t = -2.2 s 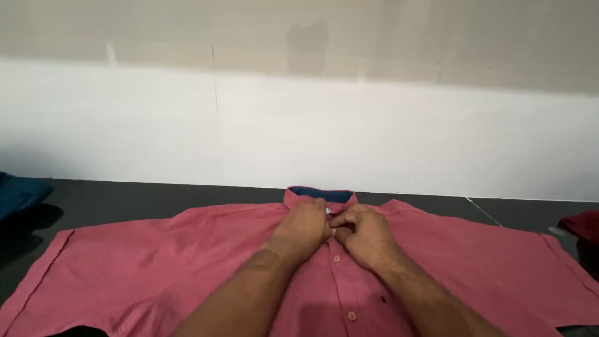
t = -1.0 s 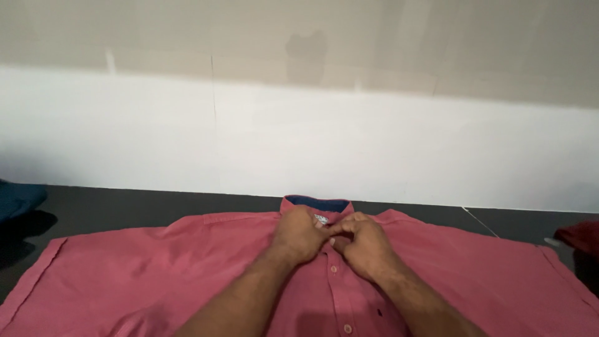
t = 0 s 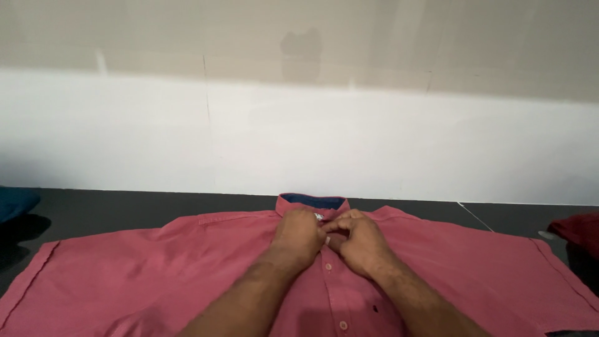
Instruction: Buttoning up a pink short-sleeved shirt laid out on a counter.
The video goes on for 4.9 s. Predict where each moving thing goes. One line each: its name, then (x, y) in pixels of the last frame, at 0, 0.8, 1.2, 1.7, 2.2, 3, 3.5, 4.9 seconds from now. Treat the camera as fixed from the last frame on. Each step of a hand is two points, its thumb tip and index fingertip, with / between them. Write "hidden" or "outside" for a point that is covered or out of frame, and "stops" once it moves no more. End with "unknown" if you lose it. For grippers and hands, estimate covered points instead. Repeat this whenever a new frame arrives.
left hand: (323, 234)/(313, 230) (323, 228)/(316, 220) (320, 227)/(319, 227) (322, 226)/(322, 234) (305, 231)/(298, 213) (303, 227)/(305, 218) (298, 233)/(306, 230) (302, 230)/(293, 215)
right hand: (326, 241)/(322, 232) (328, 235)/(325, 227) (328, 236)/(328, 225) (332, 237)/(336, 232) (337, 229)/(335, 220) (334, 229)/(326, 225) (331, 231)/(322, 222) (338, 219)/(341, 221)

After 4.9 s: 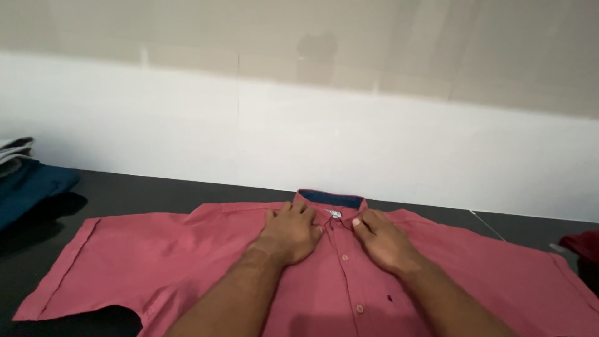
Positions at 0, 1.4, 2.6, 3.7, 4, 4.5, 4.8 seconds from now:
pink short-sleeved shirt: (341, 281) (343, 290) stops
left hand: (321, 229)/(312, 214) (347, 255)/(331, 249) (335, 256)/(323, 248) (356, 252)/(330, 259) (353, 254)/(334, 247) (345, 255)/(339, 251) (348, 249)/(337, 241)
right hand: (355, 221)/(358, 223) (363, 254)/(357, 252) (357, 257)/(354, 255) (351, 258)/(349, 258) stops

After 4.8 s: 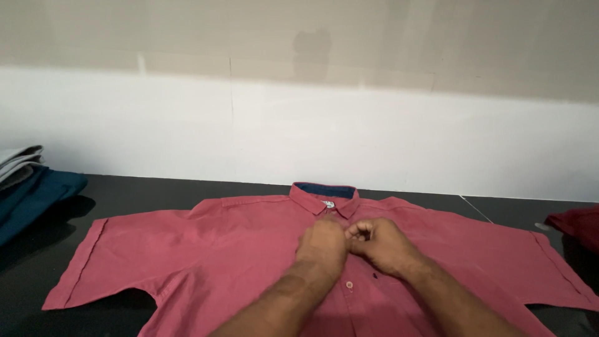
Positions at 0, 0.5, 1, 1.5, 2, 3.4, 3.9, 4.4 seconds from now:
pink short-sleeved shirt: (342, 277) (341, 276) (340, 277) (339, 276) (337, 277) (343, 282) (334, 277) (327, 270)
left hand: (344, 238)/(333, 231) (342, 236)/(339, 240) (333, 253)/(334, 235) (340, 255)/(327, 224) (317, 240)/(300, 215) (300, 224)/(284, 200) (287, 215)/(272, 203) (258, 214)/(248, 210)
right hand: (347, 247)/(346, 243) (351, 243)/(348, 244) (344, 229)/(356, 238) (356, 226)/(355, 232) (341, 231)/(346, 216) (360, 230)/(367, 211) (355, 229)/(363, 208) (375, 223)/(381, 217)

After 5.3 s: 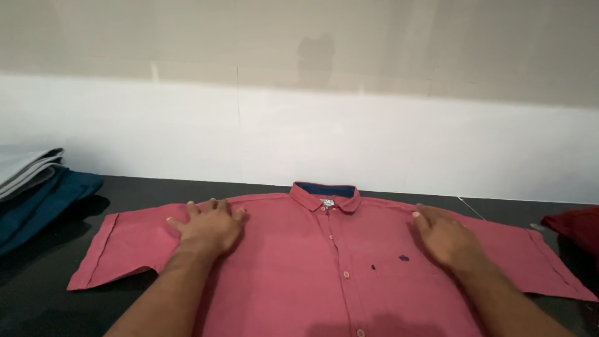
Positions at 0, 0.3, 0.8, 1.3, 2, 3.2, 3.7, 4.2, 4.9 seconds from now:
pink short-sleeved shirt: (336, 270) (335, 268) (338, 269) (340, 269) (340, 278) stops
left hand: (244, 209)/(224, 201) (248, 216)/(222, 203) (251, 218)/(224, 204) (325, 242)/(309, 222) (327, 245)/(315, 237) (338, 264)/(337, 271) (345, 280)/(336, 285) (349, 278)/(334, 285) (350, 276)/(336, 264)
right hand: (416, 214)/(423, 206) (422, 214)/(432, 209) (441, 228)/(455, 220) (413, 231)/(420, 215) (374, 258)/(374, 261) (354, 278)/(356, 278) stops

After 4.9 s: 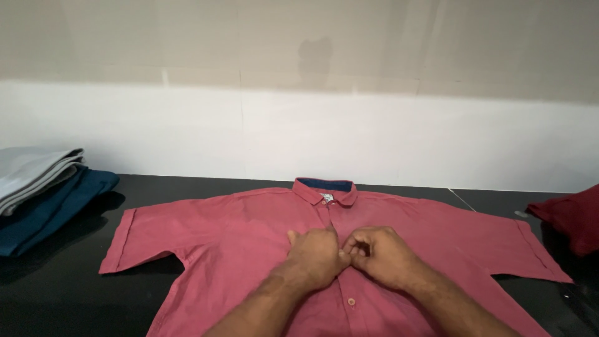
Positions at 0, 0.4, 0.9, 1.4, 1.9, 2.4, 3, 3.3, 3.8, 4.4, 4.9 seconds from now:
pink short-sleeved shirt: (335, 261) (335, 261) (336, 261) (338, 262) (339, 262) (336, 260) (334, 259) (333, 260) (334, 258) (333, 252) (332, 249)
left hand: (343, 256)/(331, 247) (342, 257)/(331, 250) (336, 246)/(336, 252) (342, 256)/(341, 256) (337, 256)/(339, 253) (318, 238)/(296, 220) (251, 217)/(220, 206) (253, 221)/(218, 205) (255, 217)/(223, 202) (256, 212)/(225, 198) (255, 209)/(224, 196)
right hand: (350, 258)/(347, 254) (349, 256)/(344, 253) (347, 256)/(347, 254) (353, 256)/(352, 251) (373, 252)/(370, 249) (368, 245)/(373, 224) (367, 244)/(374, 220) (366, 245)/(374, 220) (366, 244)/(377, 219) (398, 214)/(412, 199) (395, 212)/(409, 198)

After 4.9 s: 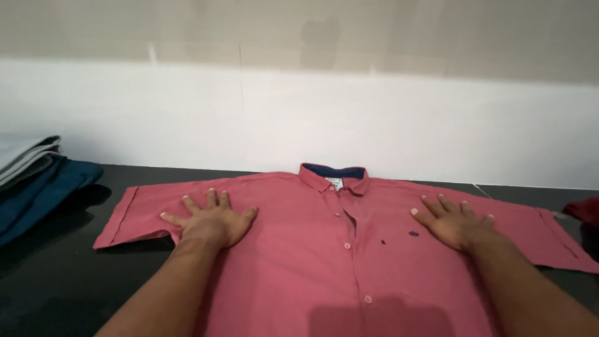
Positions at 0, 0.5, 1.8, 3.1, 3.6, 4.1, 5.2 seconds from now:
pink short-sleeved shirt: (341, 253) (343, 248) (346, 273) (346, 279) (346, 276) (347, 283) (350, 288)
left hand: (255, 208)/(222, 192) (255, 202)/(226, 189) (264, 248)/(251, 232) (355, 280)/(342, 271) (358, 286)/(343, 283) (366, 316)/(344, 304) (356, 299)/(352, 313)
right hand: (412, 212)/(428, 196) (421, 207)/(429, 199) (369, 265)/(377, 233) (375, 267)/(381, 238) (446, 251)/(460, 241) (391, 288)/(385, 283) (371, 311)/(369, 300)

